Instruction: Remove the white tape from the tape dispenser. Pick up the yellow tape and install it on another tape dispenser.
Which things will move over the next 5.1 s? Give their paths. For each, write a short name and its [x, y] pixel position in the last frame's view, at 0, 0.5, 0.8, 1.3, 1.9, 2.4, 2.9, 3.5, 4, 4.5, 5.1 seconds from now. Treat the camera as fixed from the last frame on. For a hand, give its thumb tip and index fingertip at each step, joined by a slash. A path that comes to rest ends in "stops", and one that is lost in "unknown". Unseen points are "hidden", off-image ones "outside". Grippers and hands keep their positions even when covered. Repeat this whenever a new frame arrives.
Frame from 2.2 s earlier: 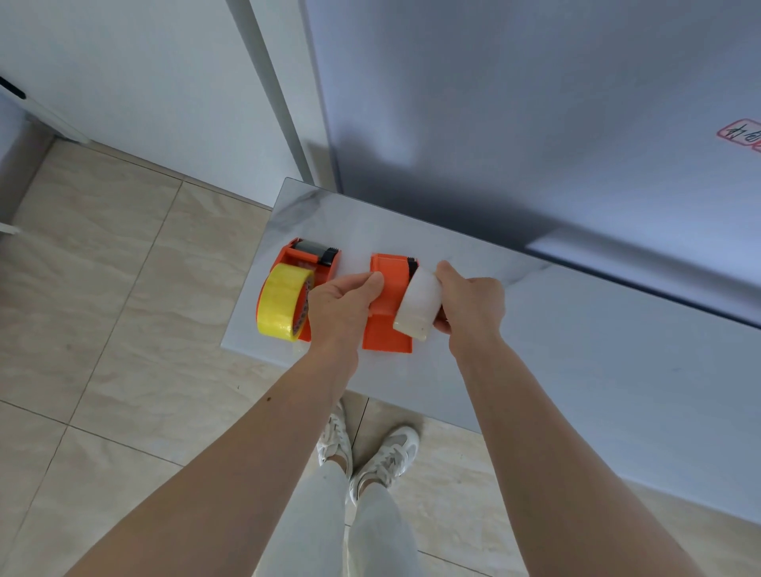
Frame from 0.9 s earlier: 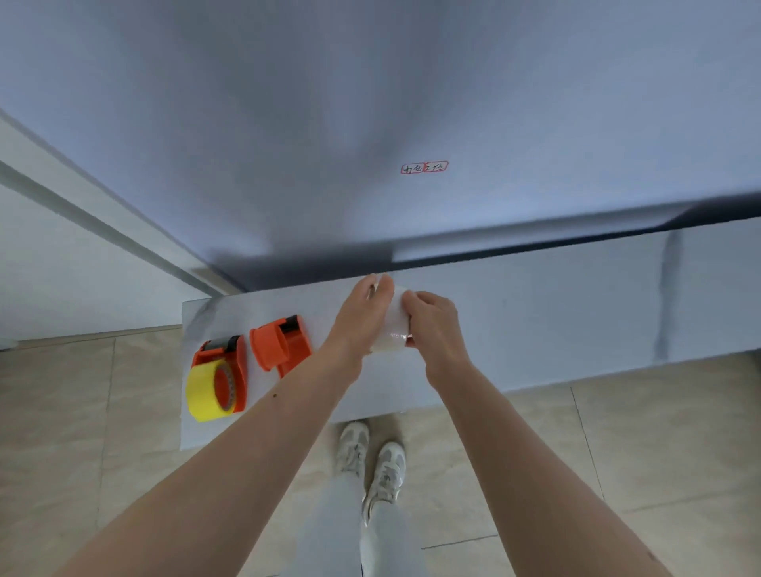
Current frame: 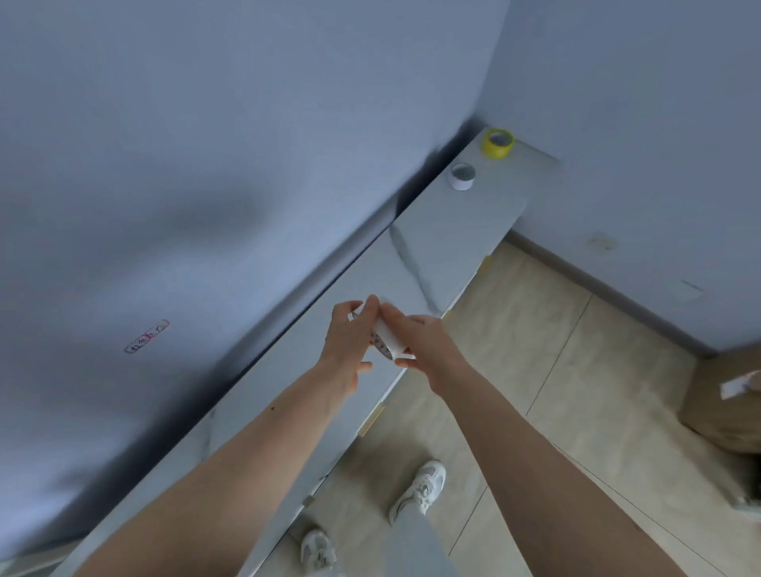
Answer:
white tape roll: [383, 333] [503, 244] [529, 190] [570, 146] [550, 93] [513, 99] [478, 152] stops
yellow tape roll: [498, 144] [498, 144] [498, 144] [498, 144] [498, 144] [498, 144] [498, 144] [496, 145] [495, 141] [493, 128] [489, 124]
left hand: [373, 296]/[368, 304] [491, 214]/[480, 225] [518, 163]/[514, 170] [562, 126]/[550, 137] [533, 92]/[534, 96] [494, 91]/[498, 109] [465, 136]/[467, 156] [466, 135]/[471, 158] [482, 126]/[481, 140] [492, 110]/[492, 120] [489, 110]/[492, 115]
right hand: [382, 300]/[391, 335] [507, 207]/[508, 234] [530, 165]/[538, 185] [567, 135]/[574, 139] [553, 99]/[550, 91] [523, 109]/[511, 98] [487, 160]/[475, 144] [498, 158]/[491, 141] [499, 140]/[508, 143] [496, 108]/[499, 111] [491, 100]/[492, 110]

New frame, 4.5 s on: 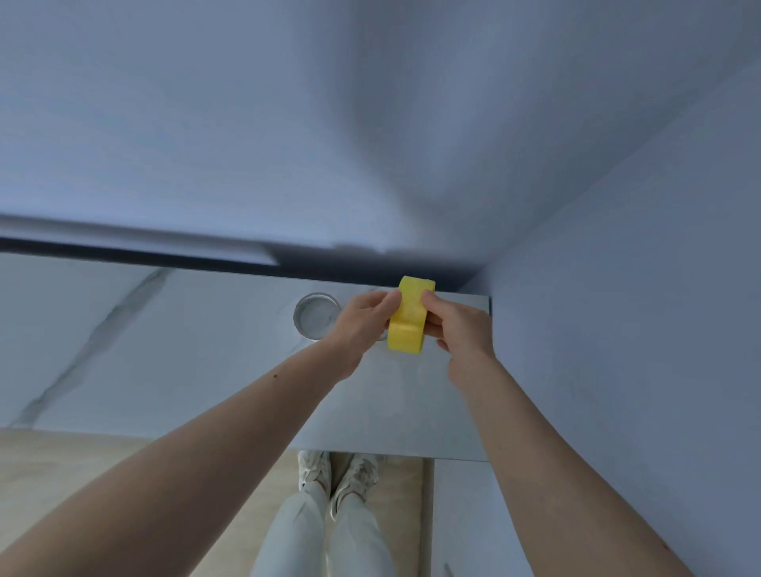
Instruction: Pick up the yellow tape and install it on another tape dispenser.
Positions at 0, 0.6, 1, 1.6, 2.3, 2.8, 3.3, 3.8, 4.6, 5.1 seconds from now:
yellow tape roll: [410, 314] [327, 307] [226, 345] outside outside outside outside outside outside outside
left hand: [398, 290]/[407, 302] [303, 287]/[321, 302] [150, 305]/[217, 326] outside outside outside outside outside outside outside
right hand: [421, 295]/[422, 305] [319, 277]/[341, 292] [180, 355]/[190, 302] outside outside outside outside outside outside outside

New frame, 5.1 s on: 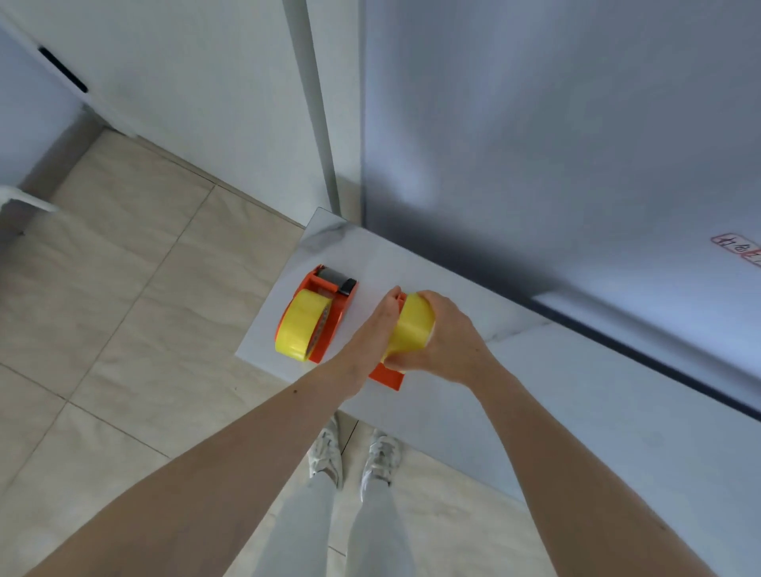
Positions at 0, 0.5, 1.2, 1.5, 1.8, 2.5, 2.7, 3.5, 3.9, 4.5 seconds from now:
yellow tape roll: [409, 328] [407, 327] [390, 353] [389, 358] [385, 360] [387, 355] [388, 357] [397, 364] stops
orange tape dispenser: [391, 343] [391, 342] [398, 341] [398, 344] [394, 347] [398, 350] [400, 354] [408, 360] stops
left hand: [405, 290]/[406, 291] [414, 308]/[406, 286] [398, 351]/[391, 322] [391, 357]/[385, 325] [387, 358]/[386, 326] [397, 351]/[388, 329] [399, 353]/[393, 324] [402, 383]/[411, 336] [397, 384]/[401, 335] [393, 382]/[394, 346]
right hand: [387, 361]/[413, 294] [376, 354]/[412, 294] [367, 376]/[406, 324] [399, 363]/[387, 342] [399, 319]/[401, 342] [428, 345]/[426, 357] [431, 357]/[423, 369] [434, 377]/[423, 392] [446, 376]/[437, 384] [488, 350]/[479, 363]

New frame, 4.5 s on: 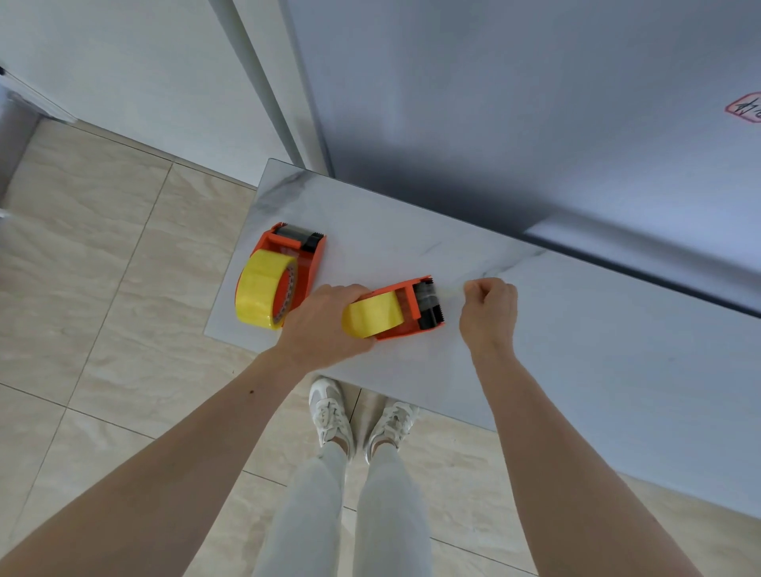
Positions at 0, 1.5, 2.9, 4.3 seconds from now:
yellow tape roll: [373, 315] [374, 318] [361, 327] [373, 273]
orange tape dispenser: [398, 309] [395, 308] [387, 312] [390, 244]
strip of clear tape: hidden [522, 230] [489, 211] hidden
left hand: [376, 337]/[372, 298] [390, 334]/[368, 308] [386, 338]/[353, 322] [392, 257]/[368, 247]
right hand: [477, 289]/[468, 303] [501, 244]/[493, 240] [485, 227]/[468, 230] [418, 313]/[415, 294]

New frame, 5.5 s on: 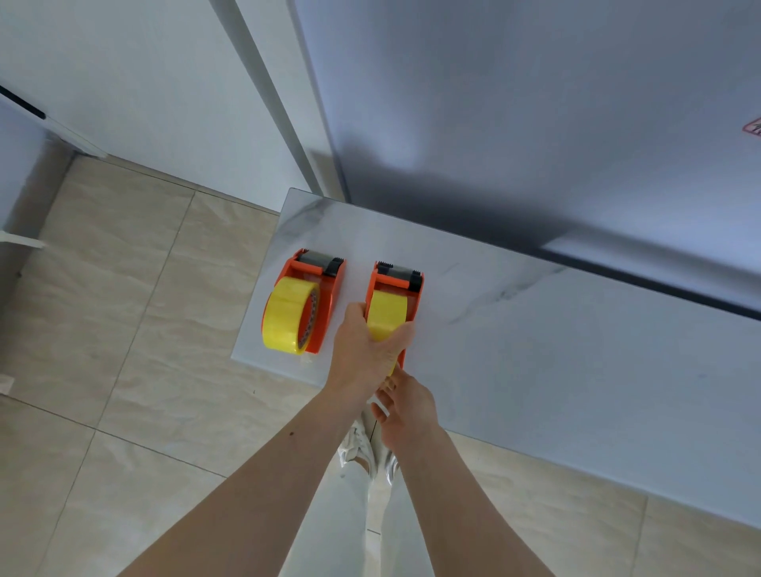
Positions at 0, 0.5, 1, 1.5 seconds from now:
left hand: [412, 321]/[385, 311] [405, 324]/[378, 316] [407, 329]/[374, 316] [396, 333]/[380, 318]

